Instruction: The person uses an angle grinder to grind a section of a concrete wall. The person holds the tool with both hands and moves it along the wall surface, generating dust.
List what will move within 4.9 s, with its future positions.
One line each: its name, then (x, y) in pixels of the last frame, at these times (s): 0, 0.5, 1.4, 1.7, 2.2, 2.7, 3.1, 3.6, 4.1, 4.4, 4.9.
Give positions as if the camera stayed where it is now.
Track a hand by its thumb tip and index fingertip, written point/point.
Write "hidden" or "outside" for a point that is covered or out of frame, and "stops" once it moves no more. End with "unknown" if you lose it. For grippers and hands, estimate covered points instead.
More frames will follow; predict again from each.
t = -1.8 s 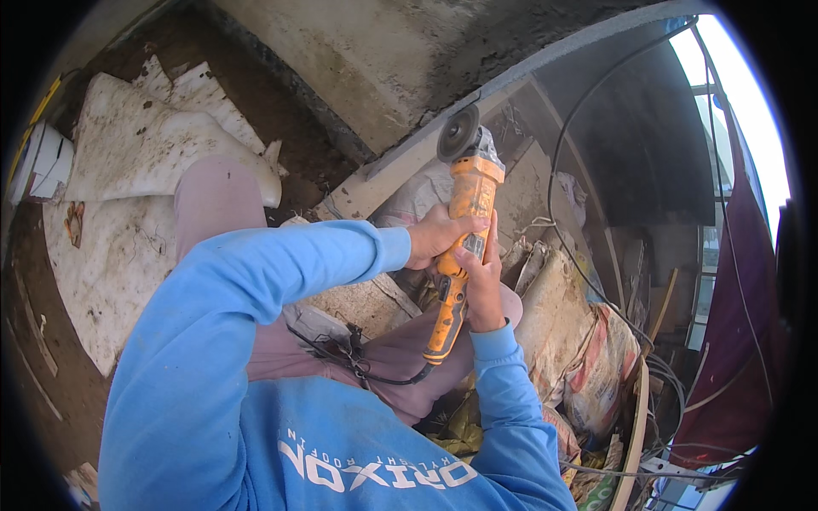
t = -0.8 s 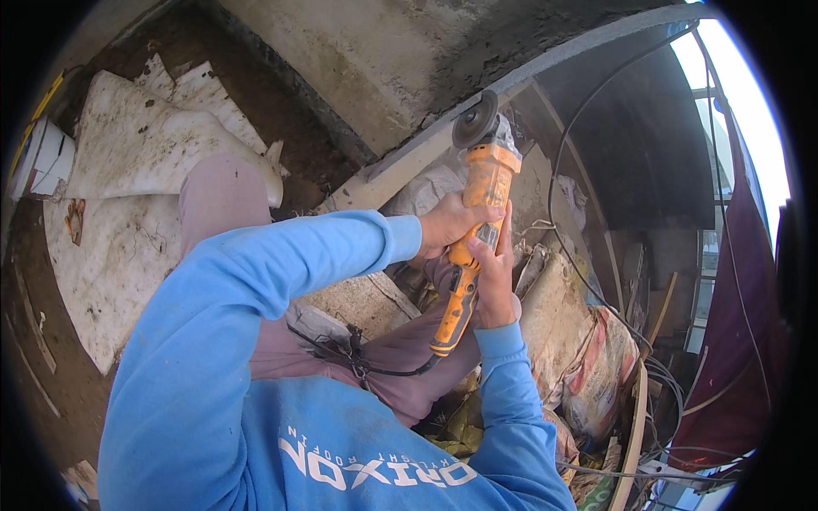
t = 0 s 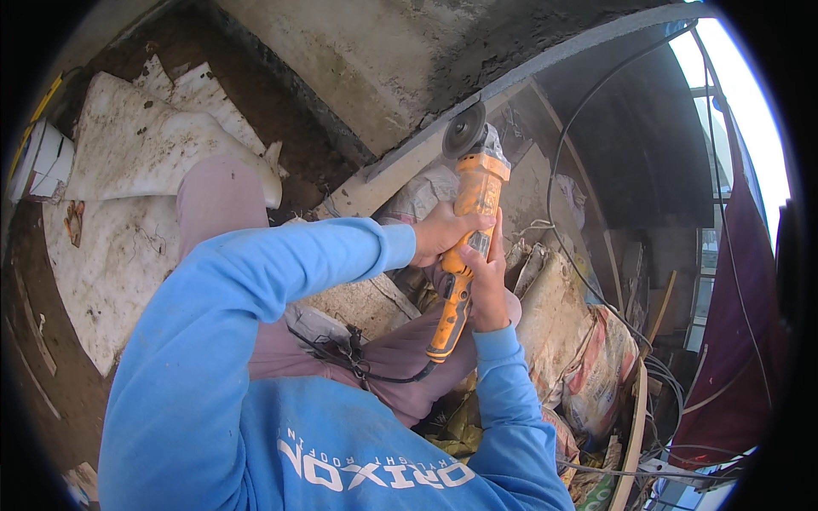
orange angle grinder: (473, 221) (466, 227) (485, 206) (476, 217) (467, 227) (480, 213) (482, 211) (465, 224) (457, 229) (457, 231) (463, 224)
left hand: (492, 219)/(485, 218) (485, 226)/(479, 226) (506, 207)/(500, 206) (496, 216)/(491, 216) (485, 224)/(481, 225) (499, 213)/(494, 211) (499, 209)/(496, 209) (482, 224)/(477, 224) (475, 227)/(471, 226) (473, 227)/(471, 229) (479, 220)/(475, 221)
right hand: (464, 247)/(490, 209) (456, 253)/(484, 214) (473, 236)/(502, 196) (465, 246)/(492, 206) (459, 251)/(486, 213) (468, 241)/(498, 201) (468, 239)/(498, 201) (455, 251)/(485, 212) (445, 254)/(477, 215) (444, 255)/(474, 216) (449, 249)/(480, 211)

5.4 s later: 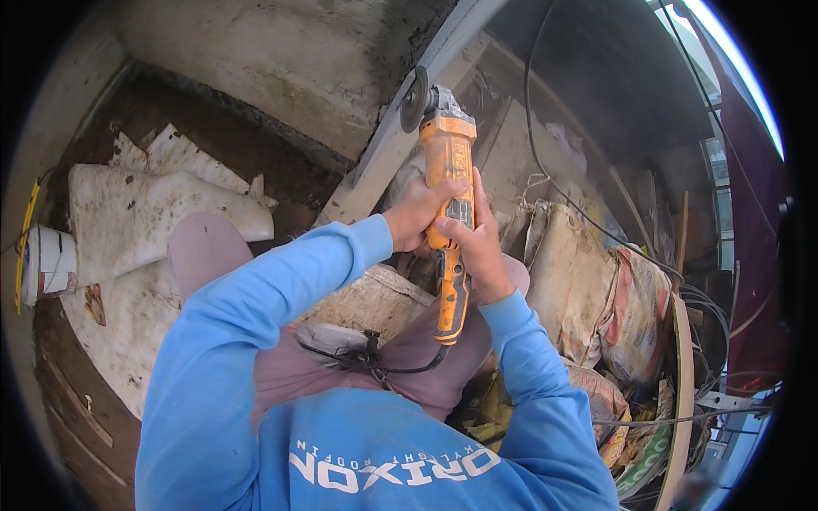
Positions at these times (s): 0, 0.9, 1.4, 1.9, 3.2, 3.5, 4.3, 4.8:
orange angle grinder: (450, 192) (437, 208) (438, 201) (442, 189) (444, 192) (442, 195) (452, 187) (453, 180)
left hand: (464, 181)/(467, 188) (450, 199)/(453, 202) (451, 194)/(454, 199) (455, 180)/(460, 183) (458, 182)/(463, 186) (457, 191)/(461, 195) (465, 185)/(461, 185) (468, 174)/(462, 176)
right hand: (440, 220)/(469, 170) (427, 239)/(455, 191) (429, 235)/(458, 185) (434, 223)/(463, 169) (437, 226)/(466, 174) (434, 230)/(464, 178) (454, 222)/(469, 176) (456, 213)/(471, 165)

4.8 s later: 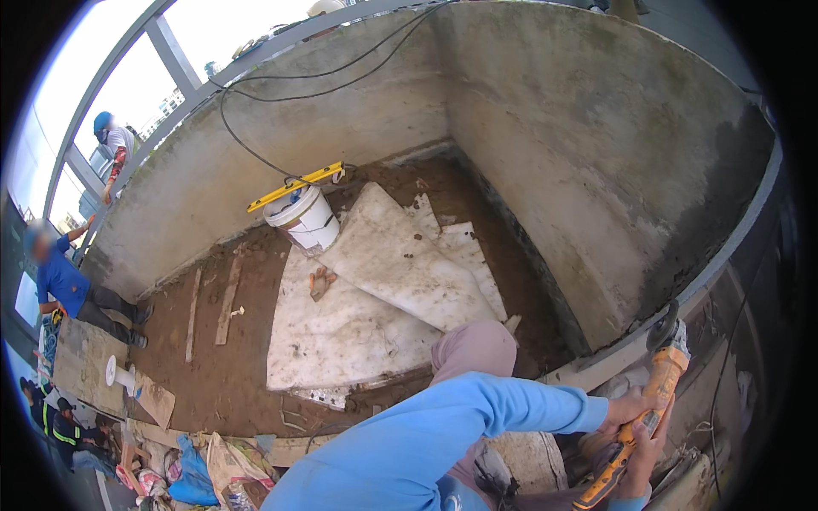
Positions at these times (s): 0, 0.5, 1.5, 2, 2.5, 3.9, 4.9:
left hand: (665, 400)/(659, 401) (657, 410)/(653, 407) (658, 411)/(647, 406) (668, 401)/(656, 397) (661, 404)/(656, 405) (652, 408)/(648, 413) (651, 410)/(646, 414)
right hand: (641, 426)/(670, 394) (632, 433)/(661, 403) (643, 418)/(664, 398) (646, 421)/(671, 396) (636, 429)/(666, 398) (624, 431)/(661, 399) (625, 431)/(661, 399)

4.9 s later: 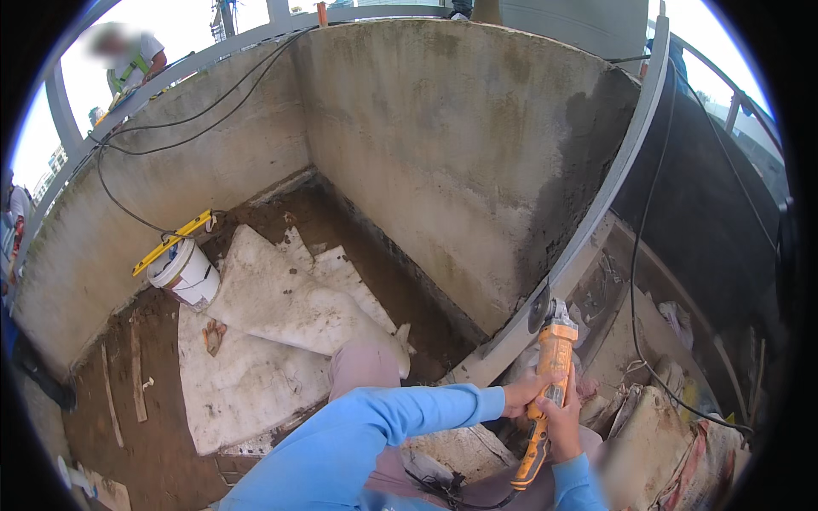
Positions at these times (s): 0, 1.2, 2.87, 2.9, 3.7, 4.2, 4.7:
left hand: (563, 373)/(561, 377) (568, 371)/(569, 373) (568, 371)/(572, 373) (570, 370)/(573, 372) (576, 363)/(576, 367) (569, 376)/(571, 378) (574, 367)/(576, 369)

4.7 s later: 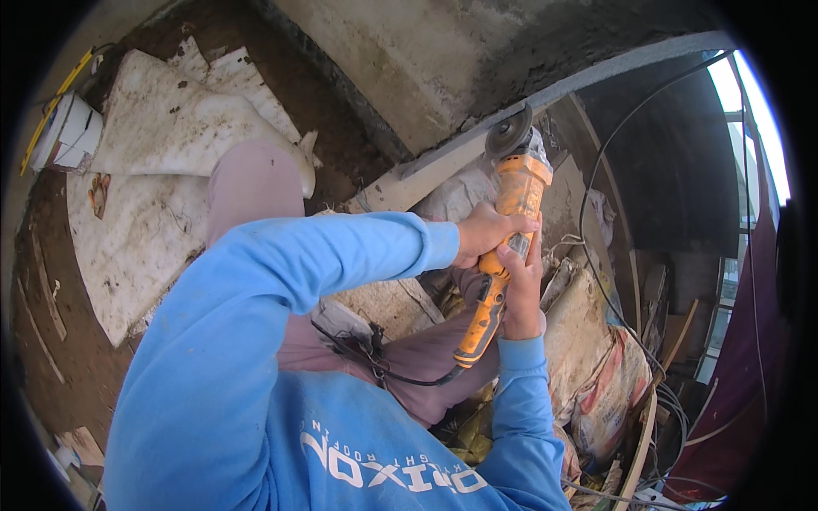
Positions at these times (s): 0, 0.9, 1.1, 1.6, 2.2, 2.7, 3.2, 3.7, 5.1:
orange angle grinder: (513, 221) (505, 230) (512, 224) (503, 233) (515, 216) (504, 226) (496, 236) (488, 240) (504, 228)
left hand: (534, 224)/(527, 224) (527, 230)/(521, 233) (535, 224)/(528, 228) (524, 233)/(515, 235) (538, 221)/(531, 222) (527, 228)/(518, 229) (517, 236)/(509, 237) (512, 237)/(498, 240) (524, 230)/(520, 231)
right hand: (501, 249)/(528, 212) (495, 257)/(519, 219) (501, 252)/(525, 214) (494, 258)/(518, 223) (503, 244)/(530, 210) (494, 255)/(521, 217) (488, 260)/(512, 226) (482, 260)/(502, 229) (493, 257)/(519, 218)

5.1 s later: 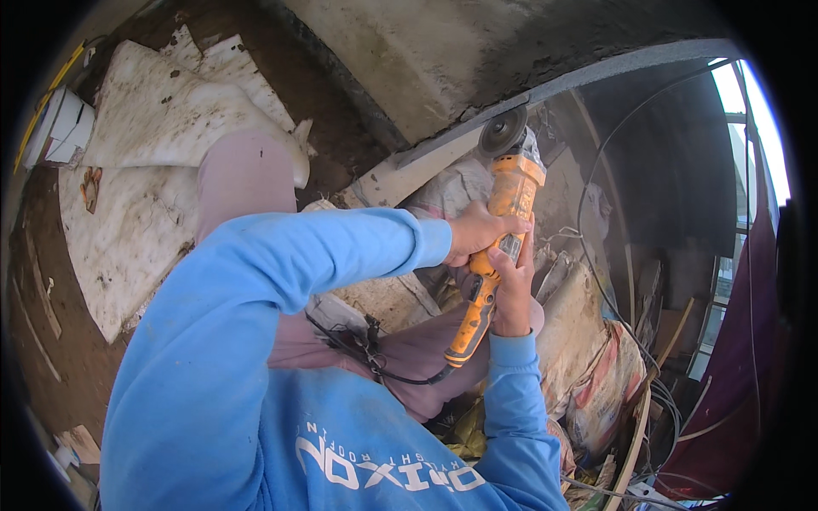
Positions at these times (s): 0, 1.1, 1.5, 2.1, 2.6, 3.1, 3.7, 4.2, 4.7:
orange angle grinder: (504, 222) (492, 229) (488, 231) (484, 233) (484, 231) (506, 224) (516, 215) (504, 226) (495, 229)
left hand: (525, 225)/(520, 225) (513, 230)/(503, 230) (509, 232)/(500, 234) (507, 229)/(494, 236) (508, 227)/(500, 236) (529, 224)/(518, 225) (543, 212)/(532, 215) (526, 225)/(515, 226) (514, 229)/(506, 230)
right hand: (493, 252)/(519, 212) (482, 256)/(510, 221) (480, 255)/(504, 222) (477, 253)/(493, 222) (478, 251)/(495, 220) (495, 251)/(520, 214) (505, 239)/(531, 201) (493, 251)/(519, 213) (484, 252)/(507, 219)

